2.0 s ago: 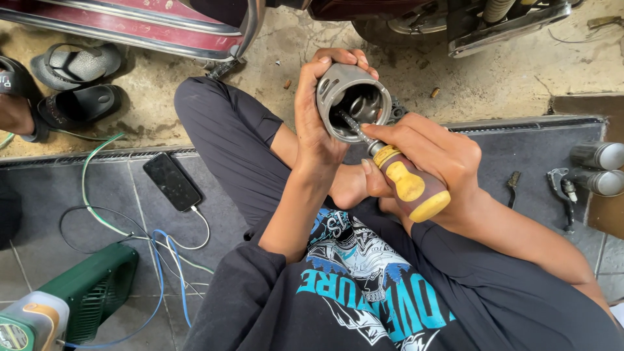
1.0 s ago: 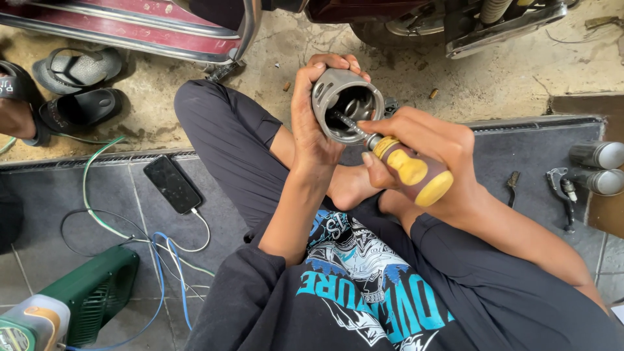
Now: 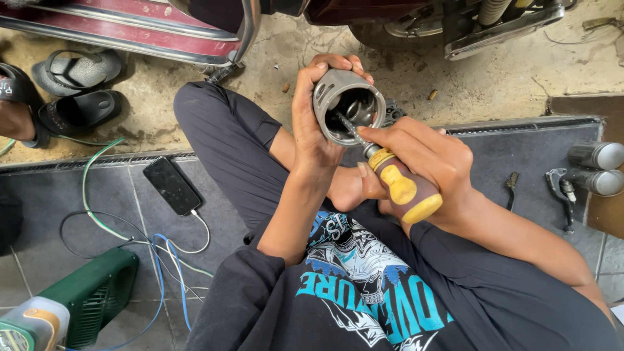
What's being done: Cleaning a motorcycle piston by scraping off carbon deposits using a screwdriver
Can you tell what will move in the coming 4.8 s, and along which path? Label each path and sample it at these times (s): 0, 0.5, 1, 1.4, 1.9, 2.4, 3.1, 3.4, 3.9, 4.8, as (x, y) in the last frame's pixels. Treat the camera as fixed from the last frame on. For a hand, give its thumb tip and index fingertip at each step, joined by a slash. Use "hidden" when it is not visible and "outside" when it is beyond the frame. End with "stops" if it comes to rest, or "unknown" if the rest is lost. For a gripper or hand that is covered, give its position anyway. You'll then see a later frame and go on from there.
gray metal piston: (349, 107) (346, 109) (347, 112) (358, 122) (362, 120) (357, 115) (351, 109) stops
yellow and brown handled screwdriver: (396, 177) (399, 173) (404, 165) (416, 169) (421, 171) (415, 169) (400, 173) (396, 171) (388, 178) (395, 178)
left hand: (327, 68)/(344, 74) (325, 68)/(341, 77) (329, 71)/(346, 78) (343, 76)/(359, 84) (349, 74)/(365, 82) (344, 71)/(359, 79) (328, 72)/(345, 78) (330, 71)/(344, 78) (335, 71)/(345, 81) (331, 67)/(345, 76)
right hand: (362, 168)/(364, 135) (377, 158)/(362, 132) (367, 151)/(361, 130) (387, 172)/(372, 139) (379, 174)/(379, 135) (377, 173)/(374, 132) (369, 155)/(362, 135) (367, 152)/(361, 131) (375, 166)/(360, 140) (366, 165)/(361, 136)

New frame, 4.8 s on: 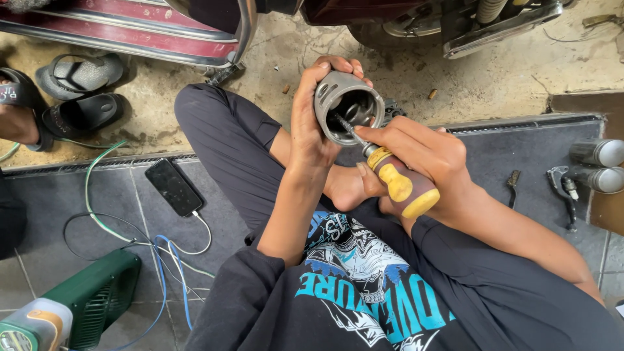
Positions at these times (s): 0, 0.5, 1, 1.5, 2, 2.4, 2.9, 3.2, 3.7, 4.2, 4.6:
right hand: (364, 163)/(359, 135) (378, 153)/(355, 134) (372, 162)/(359, 134) (374, 151)/(357, 134) (371, 157)/(360, 137) (370, 154)/(360, 134) (367, 153)/(356, 132) (364, 156)/(359, 135) (375, 159)/(361, 136) (368, 156)/(358, 134) (377, 145)/(357, 129)

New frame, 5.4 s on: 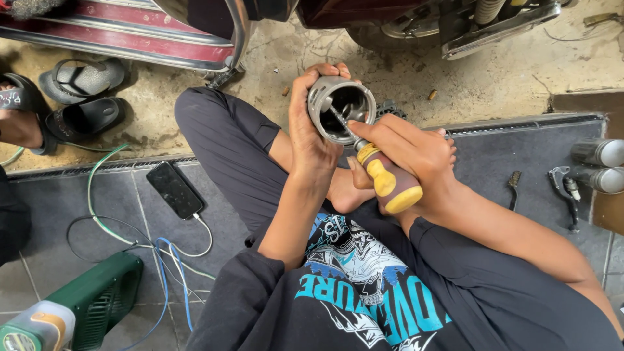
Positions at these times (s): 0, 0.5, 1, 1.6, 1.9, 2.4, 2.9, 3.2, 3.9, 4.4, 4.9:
yellow and brown handled screwdriver: (380, 171) (382, 174) (396, 168) (384, 174) (386, 171) (384, 172) (389, 175) (387, 172) (391, 175) (386, 170) (394, 162)

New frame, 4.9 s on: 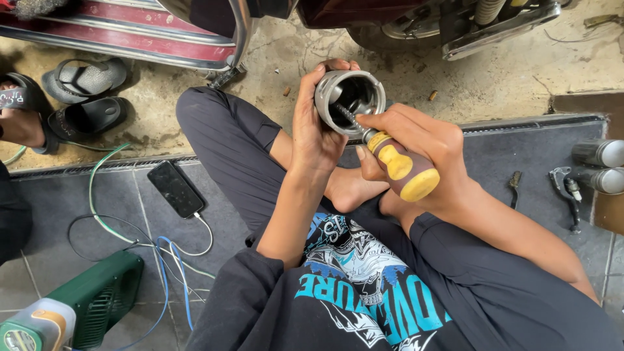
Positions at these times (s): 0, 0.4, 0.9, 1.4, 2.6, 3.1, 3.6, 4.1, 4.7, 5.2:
gray metal piston: (350, 103) (350, 97) (352, 96) (365, 84) (353, 124) (363, 122) (354, 123) (356, 124) (354, 123) (350, 123)
yellow and brown handled screwdriver: (393, 159) (392, 150) (394, 149) (446, 135) (441, 155) (454, 161) (427, 175) (431, 172) (428, 173) (415, 181)
left hand: (322, 68)/(341, 72) (323, 66)/(340, 68) (326, 64)/(344, 68) (334, 75)/(362, 69) (340, 85)/(354, 109) (348, 80)/(362, 107) (337, 81)/(352, 109) stops
right hand: (364, 143)/(360, 124) (368, 135)/(364, 116) (368, 134)/(369, 116) (406, 118)/(403, 105) (402, 138)/(389, 131) (412, 144)/(396, 133) (393, 160)/(381, 143) (395, 156)/(386, 140) (393, 158)/(382, 143) (387, 168)/(374, 149)

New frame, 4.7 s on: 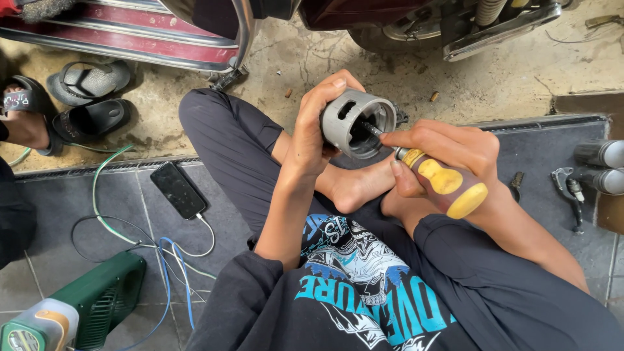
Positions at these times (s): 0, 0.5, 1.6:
yellow and brown handled screwdriver: (431, 174) (418, 182) (414, 189)
left hand: (344, 81)/(357, 110) (343, 81)/(356, 108) (343, 79)/(368, 103)
right hand: (396, 158)/(386, 144) (391, 168)/(378, 149) (380, 169)/(375, 147)

